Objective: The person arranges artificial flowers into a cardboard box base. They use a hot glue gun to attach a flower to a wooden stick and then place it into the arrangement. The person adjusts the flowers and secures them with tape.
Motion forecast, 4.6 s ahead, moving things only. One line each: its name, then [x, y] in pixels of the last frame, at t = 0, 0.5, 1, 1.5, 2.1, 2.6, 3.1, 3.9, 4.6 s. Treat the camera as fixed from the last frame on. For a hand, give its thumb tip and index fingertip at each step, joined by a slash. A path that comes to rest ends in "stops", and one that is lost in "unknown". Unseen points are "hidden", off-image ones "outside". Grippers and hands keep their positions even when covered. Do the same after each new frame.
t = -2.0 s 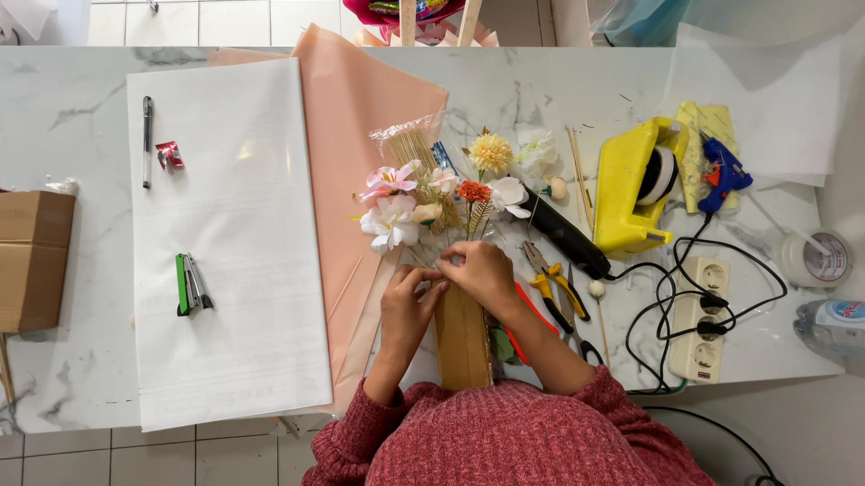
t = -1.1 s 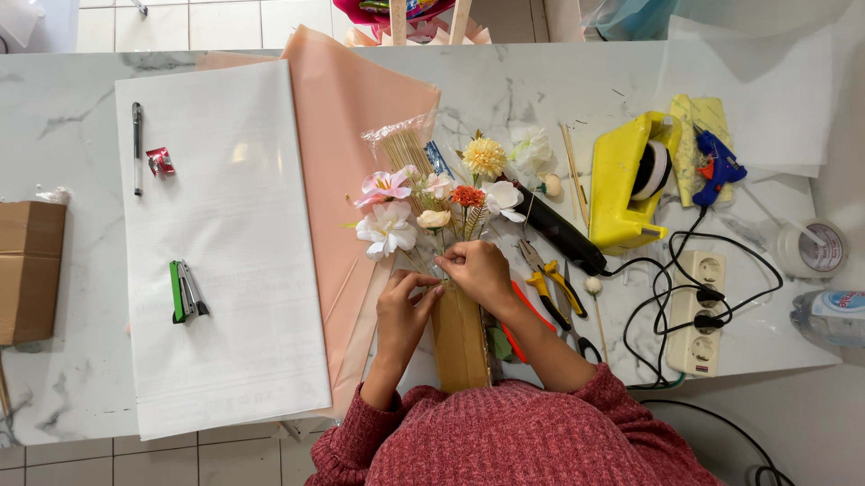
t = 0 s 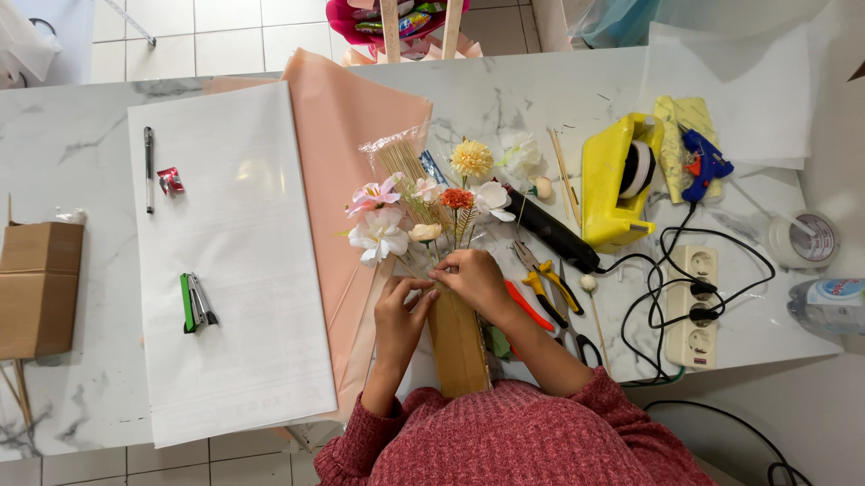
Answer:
artificial flower arrangement in cardboard box base: [450, 304] [445, 297] [450, 284] [416, 261] [415, 255] [407, 255] [422, 232] [460, 222] [459, 221]
left hand: [436, 291]/[431, 286] [434, 298]/[422, 290] [439, 294]/[436, 275] [434, 293]/[438, 253] [434, 267]/[428, 242] [424, 284]/[409, 236] [420, 262]/[431, 239] [449, 247]/[460, 226] [455, 234]/[459, 216]
right hand: [434, 275]/[435, 270] [458, 299]/[464, 266] [451, 287]/[459, 257] [473, 254]/[457, 247] [447, 293]/[444, 277] [432, 249]/[415, 229] [464, 275]/[438, 248] [478, 250]/[466, 216] [476, 230]/[467, 202]

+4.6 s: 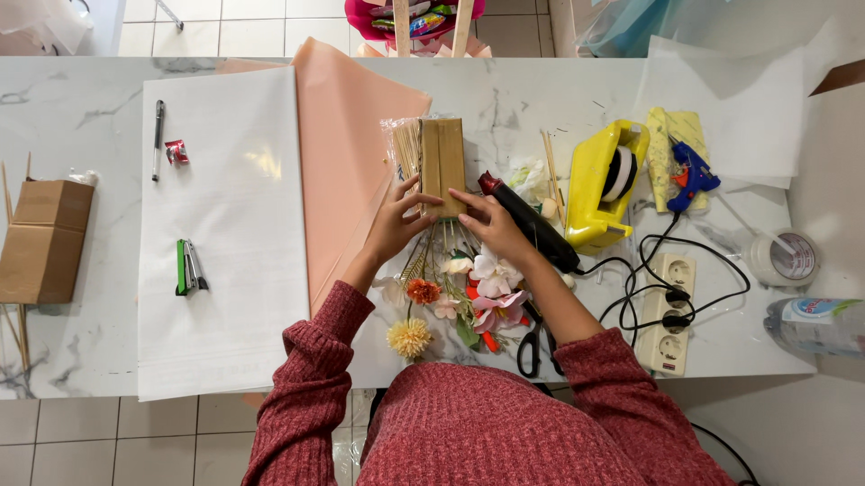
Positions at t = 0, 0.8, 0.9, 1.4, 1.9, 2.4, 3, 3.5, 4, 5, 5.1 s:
artificial flower arrangement in cardboard box base: [443, 207] [441, 207] [442, 207] [440, 208] [442, 209] [440, 218] [433, 233] [439, 245] [444, 235] [445, 244] [435, 245]
left hand: [437, 218]/[442, 201] [434, 222]/[437, 197] [434, 220]/[436, 195] [434, 220]/[436, 196] [436, 217]/[435, 184] [447, 235]/[432, 175] [439, 262]/[452, 205] [455, 276]/[467, 226] [465, 271]/[474, 223] [443, 276]/[450, 248] [436, 276]/[443, 251]
right hand: [459, 217]/[453, 190] [463, 209]/[451, 188] [462, 209]/[450, 187] [460, 210]/[451, 188] [459, 213]/[455, 188] [448, 236]/[459, 198] [457, 252]/[460, 221] [468, 273]/[477, 231] [470, 279]/[490, 233] [449, 290]/[461, 249] [444, 290]/[453, 250]

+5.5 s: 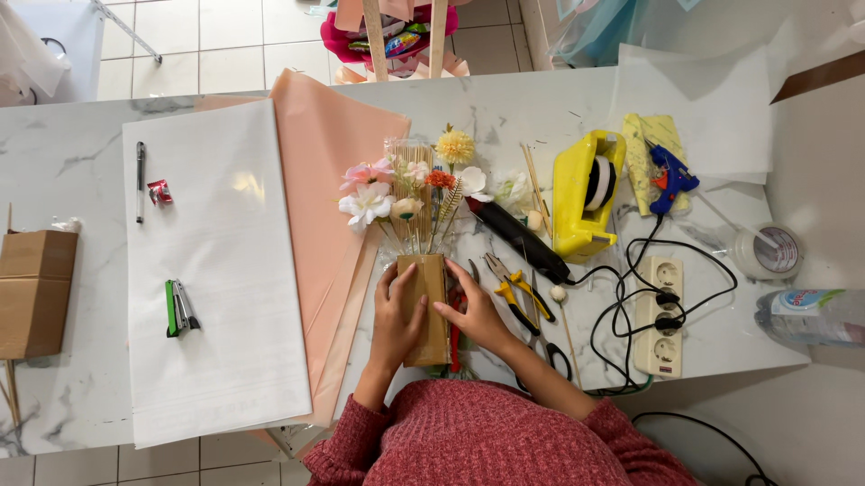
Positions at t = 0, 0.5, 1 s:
artificial flower arrangement in cardboard box base: [422, 266] [426, 281] [428, 287]
left hand: [424, 298]/[414, 264] [423, 301]/[409, 277] [429, 310]/[417, 287]
right hand: [434, 306]/[446, 260] [444, 300]/[448, 268] [455, 270]/[458, 248]

